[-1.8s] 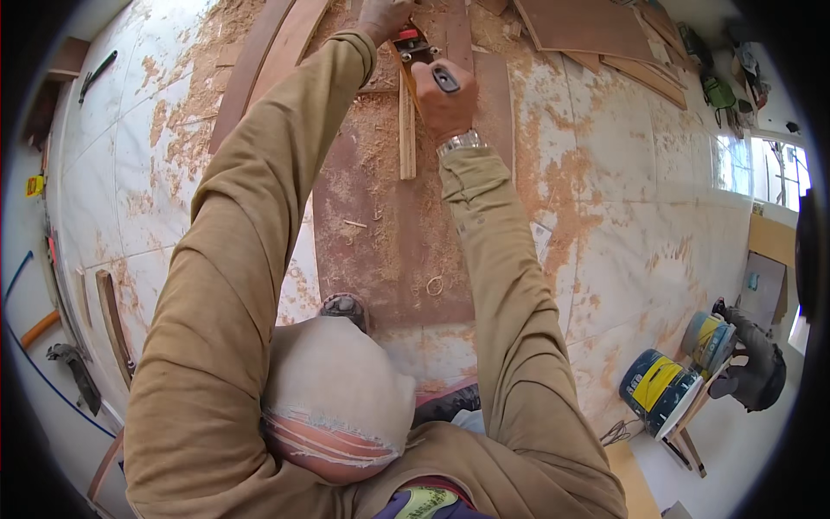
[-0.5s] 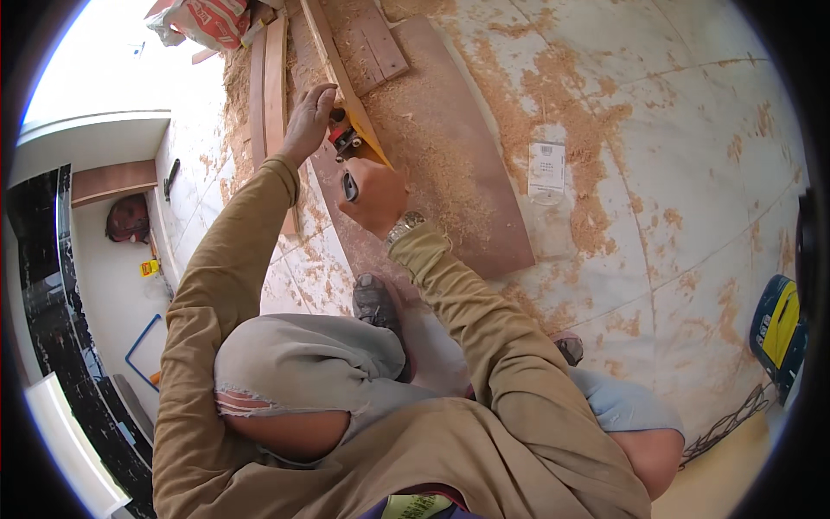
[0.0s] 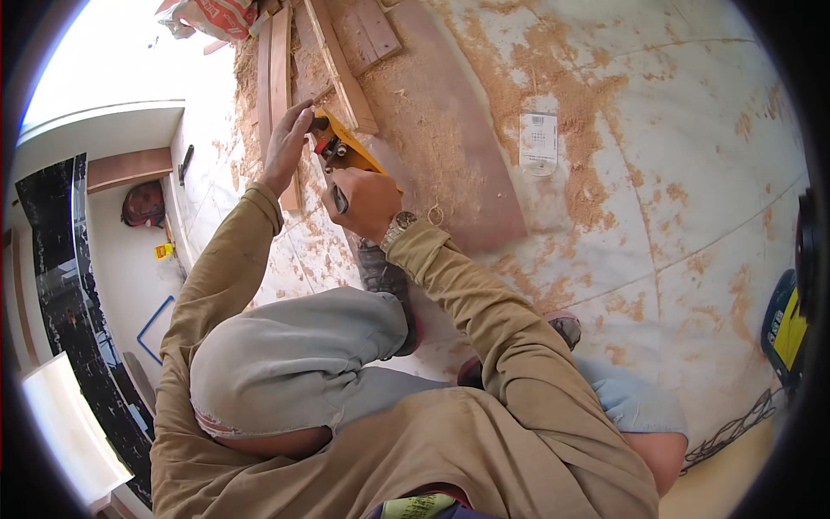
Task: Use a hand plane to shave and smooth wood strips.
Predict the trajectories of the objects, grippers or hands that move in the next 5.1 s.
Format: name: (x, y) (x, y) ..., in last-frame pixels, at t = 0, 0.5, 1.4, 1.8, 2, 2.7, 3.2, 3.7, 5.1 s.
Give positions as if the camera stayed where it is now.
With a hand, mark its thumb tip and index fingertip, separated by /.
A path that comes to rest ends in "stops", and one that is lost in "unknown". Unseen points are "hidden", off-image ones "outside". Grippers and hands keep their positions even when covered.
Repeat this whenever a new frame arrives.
yellow hand plane with black handles: (337, 149) (382, 162) (365, 160) (369, 161) (345, 72) (382, 163) (376, 165) (370, 160) (326, 39)
left hand: (306, 111)/(309, 105) (357, 106)/(369, 104) (355, 103)/(366, 102) (350, 96)/(361, 96) (329, 39)/(339, 39) (357, 107)/(372, 107) (355, 103)/(369, 100) (352, 108)/(368, 108) (308, 11)/(317, 4)
right hand: (331, 194)/(344, 192) (382, 183)/(395, 194) (357, 179)/(370, 191) (364, 171)/(378, 183) (350, 95)/(365, 106) (392, 182)/(404, 193) (379, 181)/(389, 191) (375, 188)/(384, 198) (319, 50)/(333, 56)

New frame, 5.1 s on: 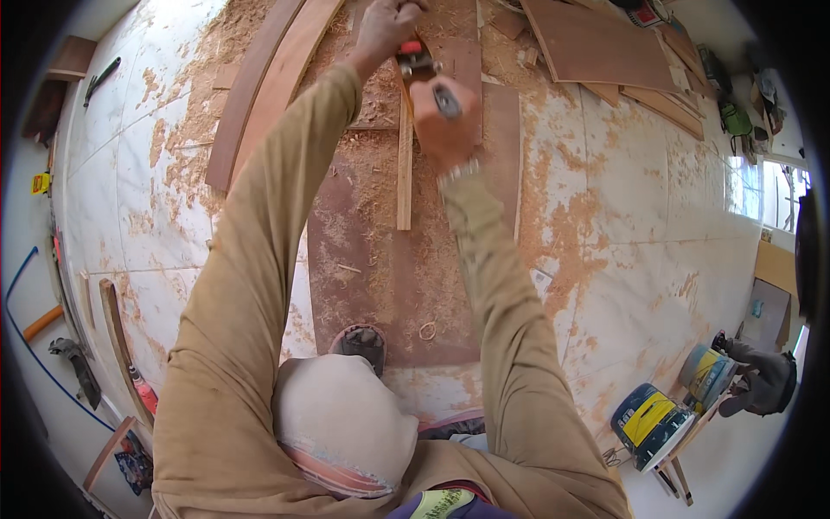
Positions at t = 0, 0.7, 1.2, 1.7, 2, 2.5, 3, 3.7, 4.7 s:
yellow hand plane with black handles: (418, 67) (426, 129) (428, 122) (419, 109) (412, 271) (414, 285) (413, 273) (418, 241) (418, 95)
left hand: (415, 6)/(430, 6) (417, 63)/(427, 65) (422, 53)/(437, 56) (417, 44)/(429, 49) (405, 185)/(421, 190) (405, 201)/(421, 204) (397, 189)/(417, 196) (414, 156)/(428, 154) (424, 30)/(422, 33)
right hand: (418, 90)/(422, 109) (437, 174)/(437, 195) (442, 155)/(441, 176) (428, 150)/(429, 170) (415, 307)/(420, 319) (415, 319)/(422, 331) (415, 307)/(424, 319) (418, 280)/(425, 294) (417, 128)/(422, 146)

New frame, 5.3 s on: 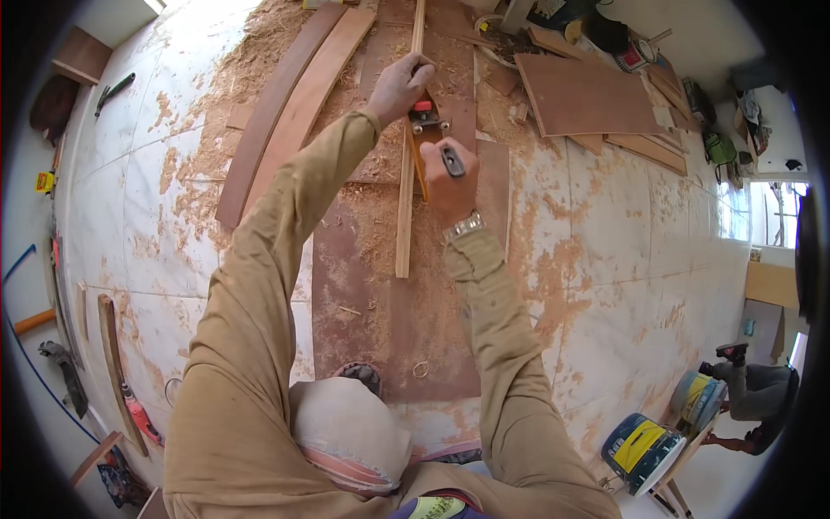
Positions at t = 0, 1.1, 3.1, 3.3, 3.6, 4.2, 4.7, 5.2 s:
yellow hand plane with black handles: (427, 123) (425, 78) (417, 189) (414, 327) (419, 179) (423, 197) (417, 239) (419, 165)
left hand: (432, 68)/(429, 67) (429, 31)/(428, 27) (422, 122)/(422, 117) (409, 237)/(412, 231) (423, 124)/(426, 120) (428, 135)/(427, 129) (419, 167)/(423, 163) (421, 108)/(423, 106)
right hand: (430, 149)/(432, 165) (435, 93)/(435, 107) (426, 215)/(429, 231) (414, 343)/(421, 354) (425, 219)/(428, 234) (425, 234)/(430, 248) (417, 273)/(425, 288) (419, 202)/(425, 219)

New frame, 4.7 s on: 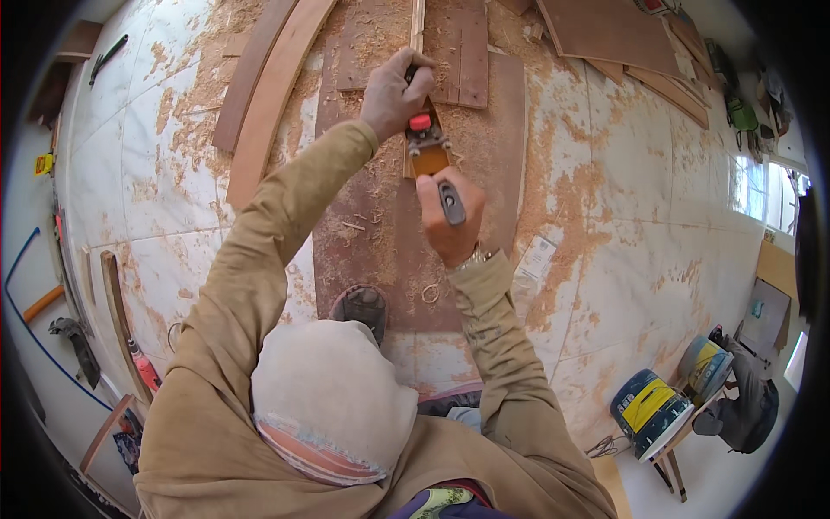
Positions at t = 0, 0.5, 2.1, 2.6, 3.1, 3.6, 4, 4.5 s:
yellow hand plane with black handles: (425, 141) (426, 68) (471, 219) (485, 279) (447, 264) (464, 220) (425, 225) (433, 36)
left hand: (427, 71)/(431, 68) (428, 17)/(430, 16) (176, 174)/(197, 69) unknown
right hand: (425, 175)/(434, 193) (427, 100)/(434, 119) (495, 265)/(491, 280) (486, 310)/(476, 315) (439, 304)/(441, 306) (453, 268)/(456, 280) (422, 260)/(432, 270) (434, 62)/(440, 80)

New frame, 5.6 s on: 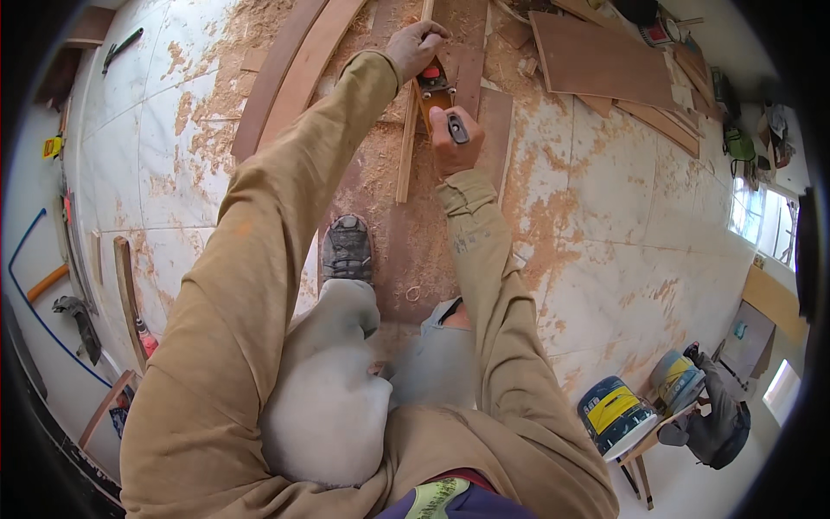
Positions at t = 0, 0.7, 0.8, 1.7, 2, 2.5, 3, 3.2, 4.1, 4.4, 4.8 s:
yellow hand plane with black handles: (434, 88) (430, 75) (424, 115) (411, 207) (429, 62) (422, 113) (437, 197) (433, 240) (433, 211) (406, 211) (409, 141)
left hand: (438, 46)/(441, 41) (432, 28)/(438, 29) (429, 60)/(436, 56) (416, 137)/(425, 135) (430, 25)/(439, 24) (425, 57)/(434, 56) (383, 146)/(390, 121) (396, 189)/(419, 187) (370, 102)/(380, 92) (418, 144)/(425, 138) (410, 84)/(421, 79)
right hand: (433, 122)/(437, 138) (426, 97)/(428, 108) (417, 143)/(420, 152) (409, 227)/(413, 239) (429, 97)/(429, 112) (418, 134)/(420, 150) (422, 237)/(418, 249) (410, 279)/(407, 284) (438, 250)/(437, 259) (405, 249)/(408, 258) (404, 178)/(409, 189)

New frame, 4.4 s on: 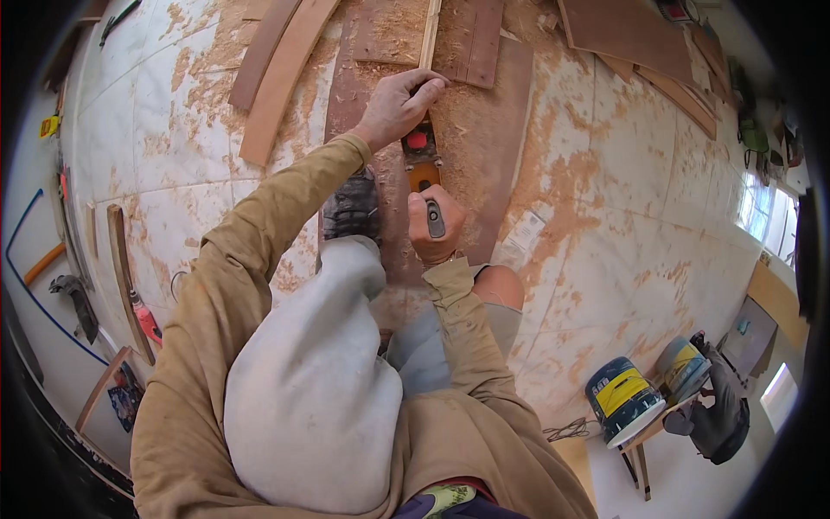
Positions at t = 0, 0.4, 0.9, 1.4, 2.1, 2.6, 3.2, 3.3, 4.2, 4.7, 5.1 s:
yellow hand plane with black handles: (420, 154) (425, 81) (431, 86) (424, 167) (426, 110) outside (417, 186) (427, 106) outside (436, 49) (439, 27)
left hand: (435, 83)/(442, 79) (426, 25)/(438, 21) (432, 24)/(444, 21) (429, 91)/(440, 89) (428, 45)/(438, 46) outside (421, 111)/(434, 116) (434, 36)/(446, 43) outside outside outside
right hand: (418, 198)/(420, 208) (419, 117)/(423, 131) (427, 114)/(431, 130) (416, 186)/(420, 198) (418, 137)/(424, 150) outside (407, 216)/(412, 225) (423, 134)/(427, 146) outside (429, 75)/(435, 88) (431, 60)/(435, 74)

